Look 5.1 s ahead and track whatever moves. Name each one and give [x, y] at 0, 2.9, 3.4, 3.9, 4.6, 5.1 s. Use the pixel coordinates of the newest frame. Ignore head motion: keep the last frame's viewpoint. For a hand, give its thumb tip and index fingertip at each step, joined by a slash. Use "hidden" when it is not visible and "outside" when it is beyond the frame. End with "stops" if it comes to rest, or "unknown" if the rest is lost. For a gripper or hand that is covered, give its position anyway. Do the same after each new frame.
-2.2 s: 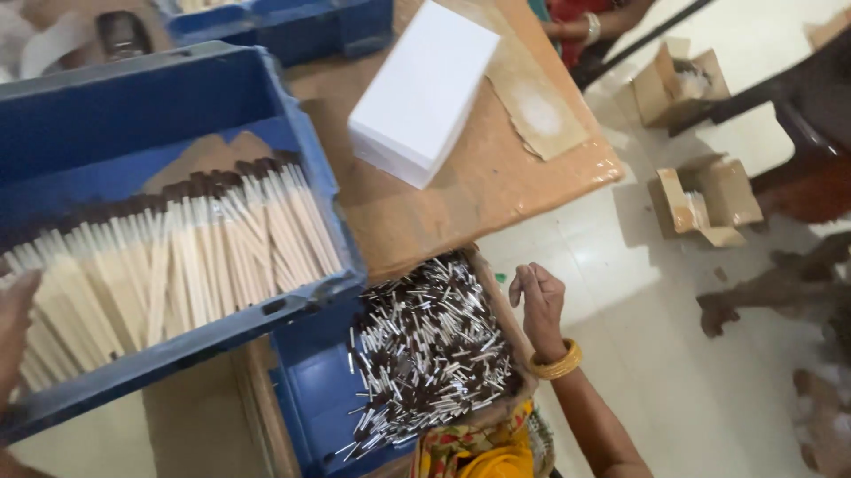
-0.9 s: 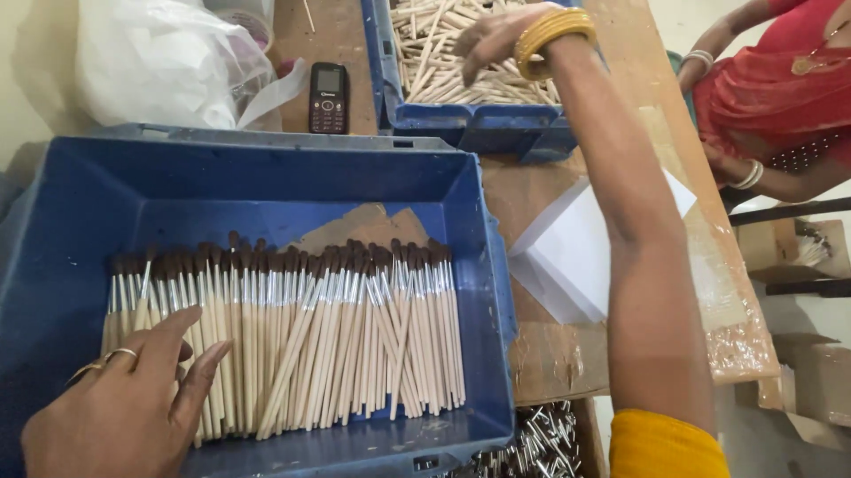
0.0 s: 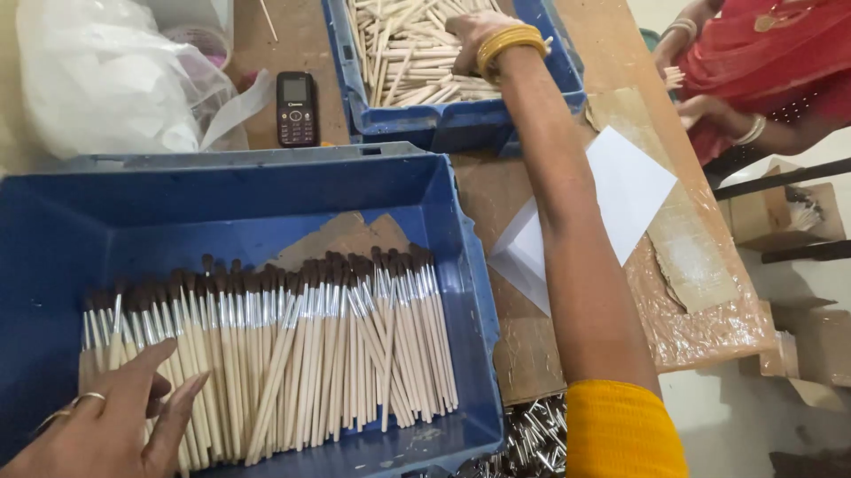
bundle of wooden brush handles: hidden hidden [516, 280] [511, 302] [505, 327] [480, 332]
left hand: [186, 389]/[157, 347] outside [567, 332]/[480, 272] unknown

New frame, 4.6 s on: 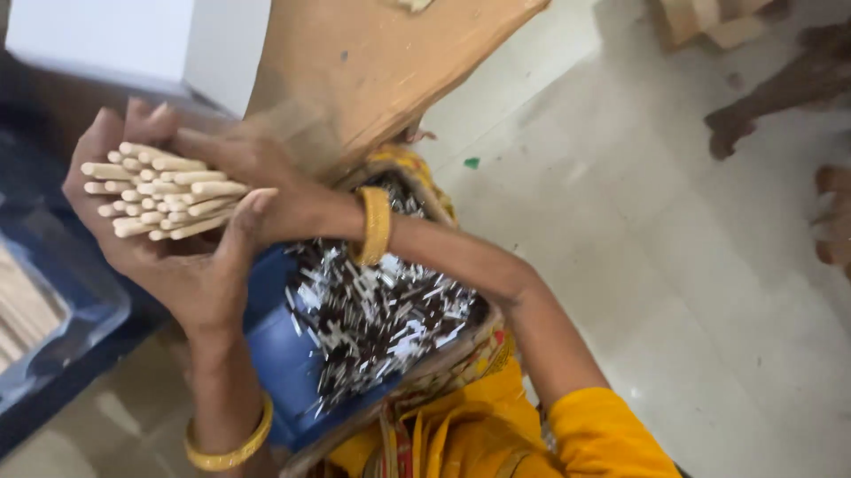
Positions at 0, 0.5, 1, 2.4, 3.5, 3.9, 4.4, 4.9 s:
bundle of wooden brush handles: [162, 193] [190, 211] [173, 256] [296, 344] [338, 323] [339, 323] [330, 340] [326, 338]
left hand: [268, 196]/[111, 141] [249, 183]/[203, 159] [223, 205]/[215, 193] [306, 327]/[298, 310] [360, 324]/[345, 296] [358, 325]/[346, 301] [351, 335]/[340, 313] [345, 332]/[339, 309]
right hand: [178, 221]/[142, 132] [219, 239]/[183, 176] [208, 262]/[182, 201] [350, 360]/[350, 356] [348, 453]/[333, 463] outside [356, 303]/[353, 309] [370, 340]/[359, 332]

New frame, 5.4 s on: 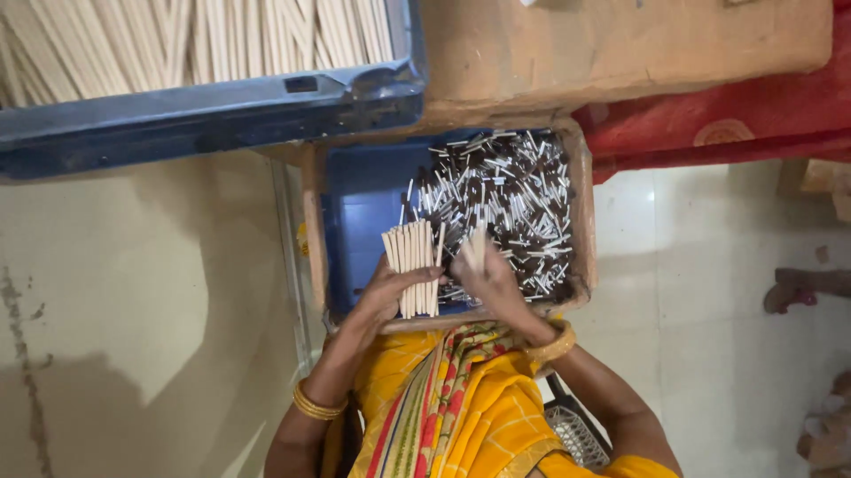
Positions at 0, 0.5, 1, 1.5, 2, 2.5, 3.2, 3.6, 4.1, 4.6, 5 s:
bundle of wooden brush handles: [414, 267] [414, 269] [417, 268] [417, 271] [421, 271] [425, 270] [433, 267] [427, 270] [436, 269] [422, 280] [424, 280]
right hand: [464, 260]/[457, 252] [450, 314]/[431, 279] [455, 304]/[430, 283] [450, 310]/[431, 283] [453, 290]/[439, 284] [469, 252]/[461, 255] [441, 268]/[443, 258] [472, 261]/[464, 262] [443, 265]/[450, 265] [463, 294]/[434, 286] [466, 298]/[442, 285]

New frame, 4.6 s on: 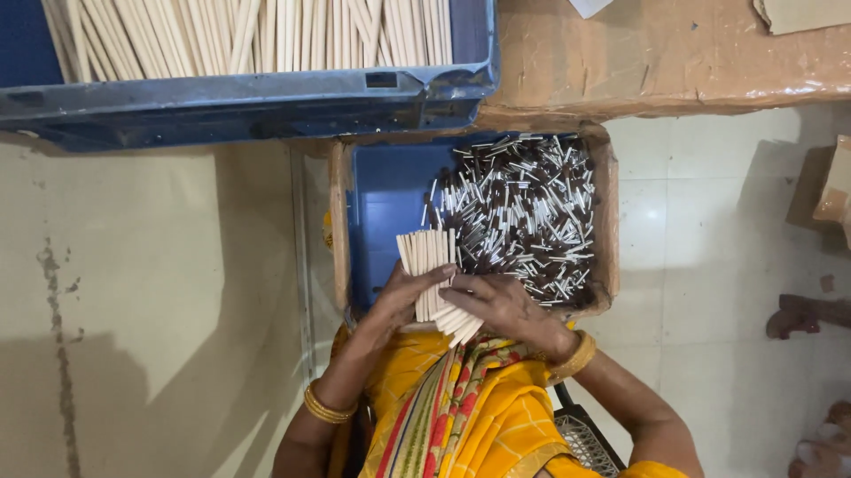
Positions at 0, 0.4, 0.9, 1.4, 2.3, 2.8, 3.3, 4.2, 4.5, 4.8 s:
bundle of wooden brush handles: [435, 280] [437, 280] [442, 280] [451, 265] [478, 273] [421, 263] [446, 260] [471, 266] [468, 274] [443, 281]
left hand: [449, 271]/[441, 255] [444, 274]/[438, 254] [445, 288]/[452, 260] [455, 285]/[458, 260] unknown
right hand: [475, 296]/[448, 286] [478, 300]/[455, 286] [475, 311]/[458, 284] [468, 268]/[472, 248] [495, 294]/[490, 272] [474, 299]/[473, 272] [491, 269]/[491, 256] [471, 259]/[466, 249] [479, 282]/[475, 266] [465, 316]/[453, 279]

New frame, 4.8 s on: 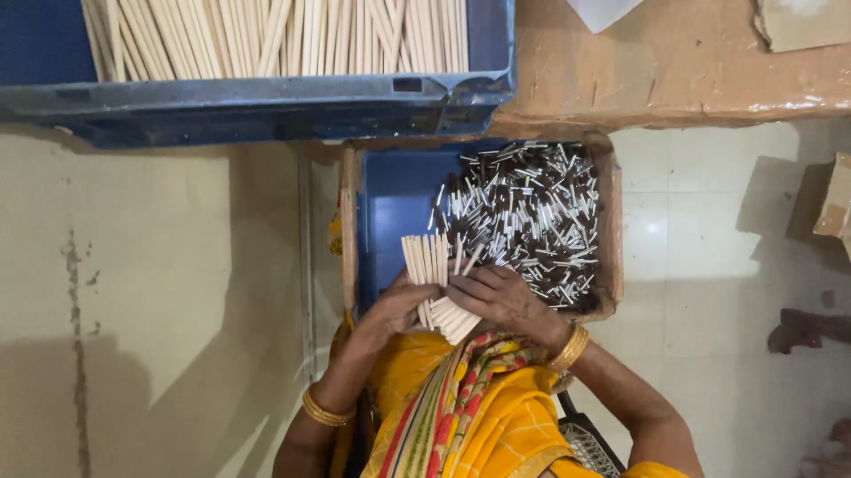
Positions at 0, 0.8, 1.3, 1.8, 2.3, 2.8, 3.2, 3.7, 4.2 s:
bundle of wooden brush handles: [441, 288] [453, 281] [444, 296] [468, 269] [464, 265] [478, 279] [464, 303] [455, 313] [468, 309]
left hand: [440, 294]/[450, 265] [437, 287]/[454, 260] [446, 289]/[464, 262] [452, 285]/[459, 254] [446, 283]/[456, 251] [448, 273]/[457, 254] [444, 293]/[471, 258] [438, 301]/[471, 261] [450, 278]/[467, 251]
right hand: [463, 323]/[451, 287] [471, 301]/[467, 276] [469, 306]/[453, 289] [466, 272]/[471, 259] [457, 272]/[460, 253] [469, 285]/[478, 253] [465, 311]/[469, 282] [471, 321]/[451, 295] [458, 320]/[456, 287]

